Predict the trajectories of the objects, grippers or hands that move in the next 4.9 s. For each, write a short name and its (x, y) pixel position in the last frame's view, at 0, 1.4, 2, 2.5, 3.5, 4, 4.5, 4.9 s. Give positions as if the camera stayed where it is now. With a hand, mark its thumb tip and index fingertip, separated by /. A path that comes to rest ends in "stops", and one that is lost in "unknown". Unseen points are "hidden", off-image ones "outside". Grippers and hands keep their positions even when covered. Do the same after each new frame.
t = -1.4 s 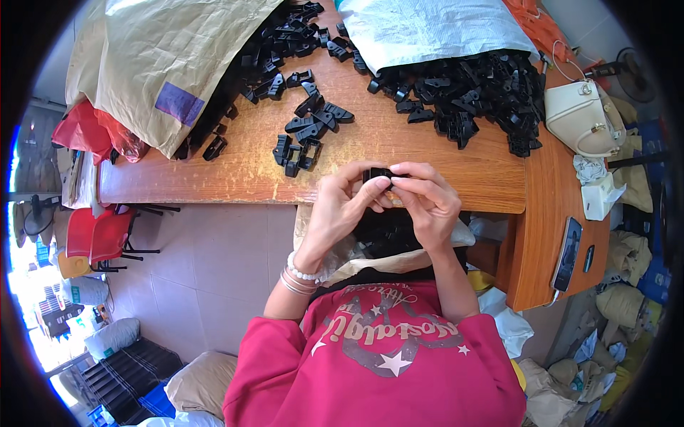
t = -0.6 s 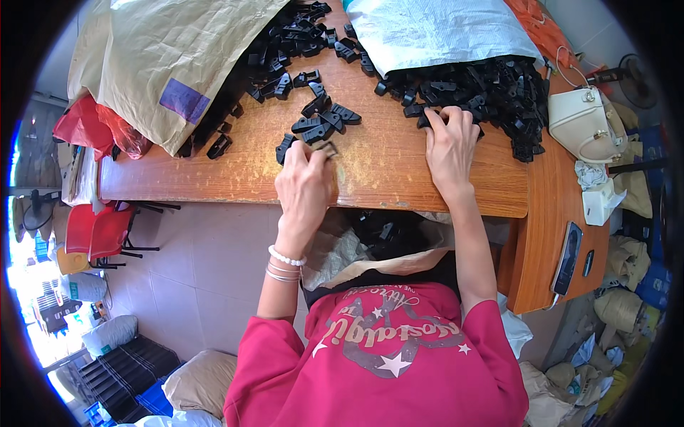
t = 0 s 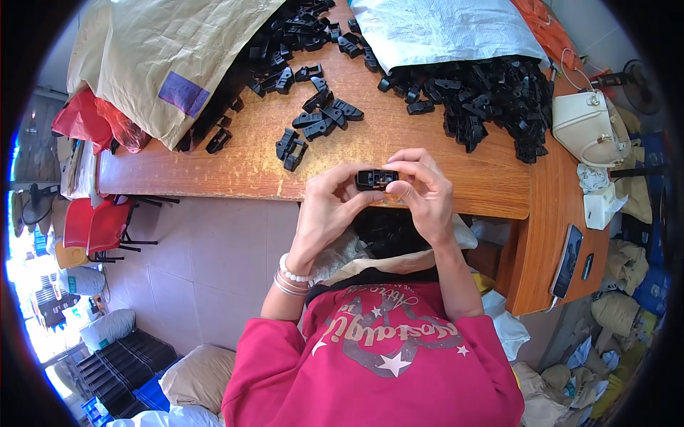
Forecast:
black plastic clip housing: (295, 155) (302, 153) (355, 181) (358, 187) hidden hidden hidden hidden
black plastic clip insert: (421, 108) (412, 118) (365, 182) (368, 181) hidden hidden hidden hidden
black plastic clip housing: (285, 144) (285, 144) (285, 144) (285, 144) (352, 178) (358, 185) hidden hidden
black plastic clip housing: (318, 128) (318, 128) (318, 128) (318, 128) (318, 128) (318, 128) (330, 132) (336, 159)
black plastic clip insert: hidden hidden hidden hidden (398, 109) (398, 109) (400, 109) (404, 129)
left hand: (376, 196)/(371, 170) (307, 164)/(300, 157) (354, 190)/(361, 169) (362, 197)/(356, 174) (360, 186)/(353, 160) (368, 196)/(367, 170) (321, 137)/(320, 125) (344, 165)/(347, 145)
right hand: (387, 184)/(387, 168) (425, 122)/(426, 109) (380, 184)/(376, 171) (375, 188)/(372, 172) (385, 170)/(387, 154) (377, 184)/(375, 162) (417, 112)/(409, 96) (408, 133)/(410, 117)

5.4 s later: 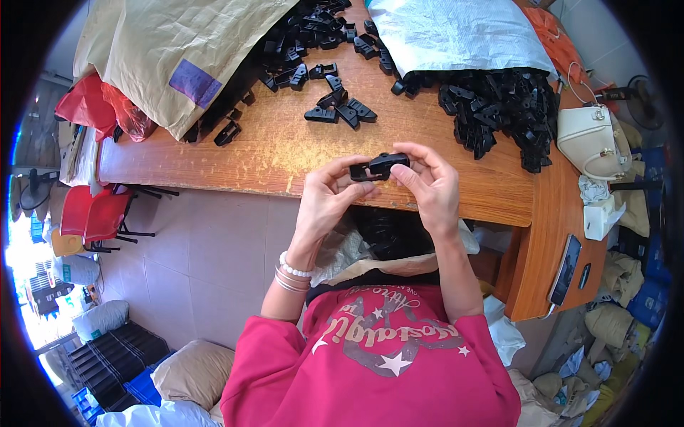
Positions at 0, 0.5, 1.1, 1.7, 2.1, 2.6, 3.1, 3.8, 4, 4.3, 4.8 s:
black plastic clip housing: (321, 114) (321, 114) (336, 122) (395, 184) (407, 188) (415, 190) hidden hidden hidden hidden hidden
black plastic clip insert: hidden hidden (492, 143) (422, 178) (416, 188) (424, 190) hidden hidden hidden hidden hidden
black plastic clip housing: (332, 98) (332, 98) (332, 98) (332, 98) (332, 98) (332, 98) (341, 112) (418, 183) (419, 184) (410, 186) (415, 190)
black plastic clip insert: hidden hidden hidden hidden hidden hidden (477, 147) (428, 186) (426, 187) stops
left hand: (369, 182)/(365, 158) (373, 192)/(379, 165) (319, 125)/(320, 114) (396, 197)/(398, 174) (404, 199)/(405, 177) (405, 207)/(411, 176) (346, 118)/(330, 110) (418, 197)/(415, 175) (415, 195)/(414, 173) (407, 194)/(410, 175) (403, 204)/(414, 173)
right hand: (393, 169)/(391, 149) (383, 184)/(386, 155) (485, 140)/(493, 131) (433, 186)/(440, 174) (420, 199)/(423, 191) (419, 195)/(425, 180) (480, 147)/(484, 142) (435, 190)/(432, 177) (429, 193)/(430, 181) (425, 204)/(430, 186) (417, 196)/(425, 171)

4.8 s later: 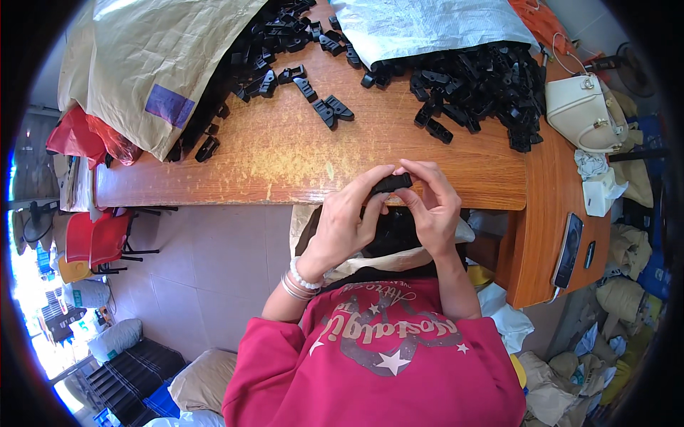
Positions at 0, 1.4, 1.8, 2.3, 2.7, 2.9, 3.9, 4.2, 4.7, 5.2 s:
black plastic clip housing: (325, 113) (381, 175) hidden hidden hidden hidden hidden hidden hidden hidden
black plastic clip insert: (439, 131) (398, 174) hidden hidden hidden hidden hidden hidden hidden hidden
black plastic clip housing: (340, 108) (340, 108) (340, 108) (380, 152) (380, 159) (379, 168) hidden hidden hidden hidden
black plastic clip insert: (423, 115) (423, 115) (423, 115) (411, 132) (393, 159) (395, 166) hidden hidden hidden hidden
black plastic clip housing: (306, 89) (306, 89) (306, 89) (306, 89) (306, 89) (306, 89) (361, 138) (384, 161) (381, 174) hidden
black plastic clip insert: hidden hidden hidden hidden hidden hidden (429, 140) (401, 161) (397, 169) hidden
left hand: (382, 200)/(388, 167) (389, 185)/(391, 161) (358, 121)/(339, 124) (374, 145)/(383, 140) (391, 167)/(393, 153) (389, 175)/(391, 157) (376, 152)/(357, 114) (393, 175)/(381, 144) (386, 188)/(393, 154) (295, 90)/(297, 70)
right hand: (395, 190)/(401, 163) (396, 180)/(396, 163) (419, 158)/(412, 151) (414, 146)/(413, 126) (405, 167)/(399, 147) (397, 174)/(393, 151) (434, 147)/(433, 121) (406, 170)/(404, 153) (393, 177)/(397, 150) (432, 138)/(423, 129)

